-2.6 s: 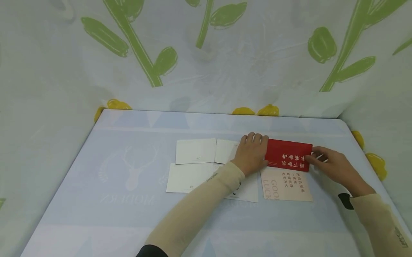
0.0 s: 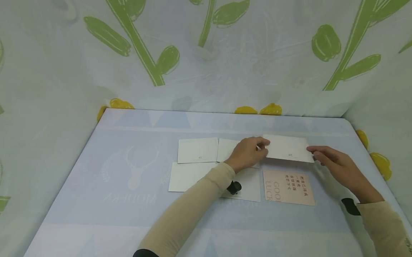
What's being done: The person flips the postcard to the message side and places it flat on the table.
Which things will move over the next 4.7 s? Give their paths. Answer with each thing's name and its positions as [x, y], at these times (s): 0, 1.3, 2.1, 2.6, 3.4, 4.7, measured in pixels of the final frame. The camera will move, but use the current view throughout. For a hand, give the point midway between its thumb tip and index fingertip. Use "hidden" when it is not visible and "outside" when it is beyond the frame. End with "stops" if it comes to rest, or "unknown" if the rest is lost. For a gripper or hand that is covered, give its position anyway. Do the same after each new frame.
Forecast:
red postcard with white back: [286, 148] [283, 155] stops
left hand: [267, 148] [265, 156] [264, 156] [265, 167] [266, 178] [266, 176]
right hand: [311, 153] [303, 162] [306, 160] [304, 167] [299, 183] [297, 183]

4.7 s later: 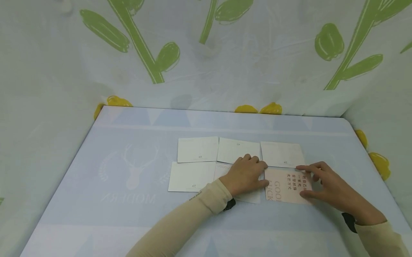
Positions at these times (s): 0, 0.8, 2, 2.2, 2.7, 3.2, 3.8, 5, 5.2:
left hand: [267, 175] [270, 172] [270, 173] [270, 173] [269, 173] [268, 174] [267, 174] [273, 171] [273, 170]
right hand: [298, 183] [301, 183] [308, 178] [307, 178] [306, 179] [305, 179] [303, 177] [308, 177] [308, 175]

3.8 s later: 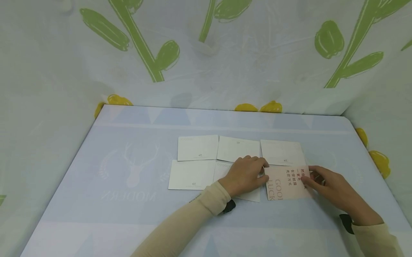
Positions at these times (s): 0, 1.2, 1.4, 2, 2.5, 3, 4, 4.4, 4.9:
pink Good Luck postcard: [288, 183] [291, 180] [291, 179] [287, 175] [283, 175] [281, 176] [284, 176] [284, 178] [285, 182]
left hand: [266, 172] [272, 169] [273, 168] [269, 164] [265, 166] [262, 167] [263, 164] [263, 167] [265, 169]
right hand: [303, 175] [307, 175] [308, 173] [304, 169] [299, 168] [297, 169] [298, 166] [298, 169] [298, 172]

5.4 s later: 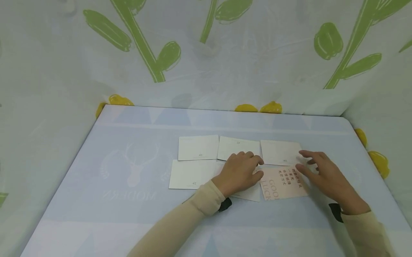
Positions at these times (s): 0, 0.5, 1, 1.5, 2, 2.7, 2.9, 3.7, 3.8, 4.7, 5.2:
left hand: [260, 168] [239, 161] [185, 133] [152, 143] [147, 146] unknown
right hand: [298, 161] [312, 140] [326, 132] [313, 136] [310, 140] [307, 144] [306, 146] [296, 159] [294, 162] [292, 178] [291, 179]

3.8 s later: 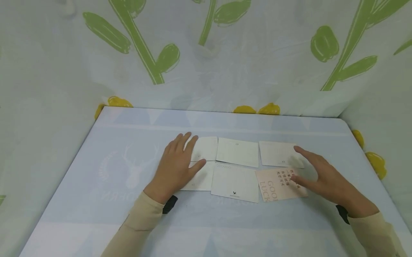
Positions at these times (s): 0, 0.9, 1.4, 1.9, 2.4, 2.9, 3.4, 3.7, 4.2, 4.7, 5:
pink Good Luck postcard: [281, 184] [281, 184] [281, 184] [281, 184] [283, 184] [286, 184] [287, 185] [288, 185] [293, 176] [290, 173] [289, 179]
left hand: [199, 149] [260, 179] [263, 184] [261, 184] [264, 182] [265, 176] [262, 181] [264, 183] [269, 176] [265, 171] [266, 177]
right hand: [293, 163] [291, 179] [290, 180] [289, 180] [296, 175] [303, 181] [305, 182] [307, 181] [312, 177] [313, 175] [309, 183]

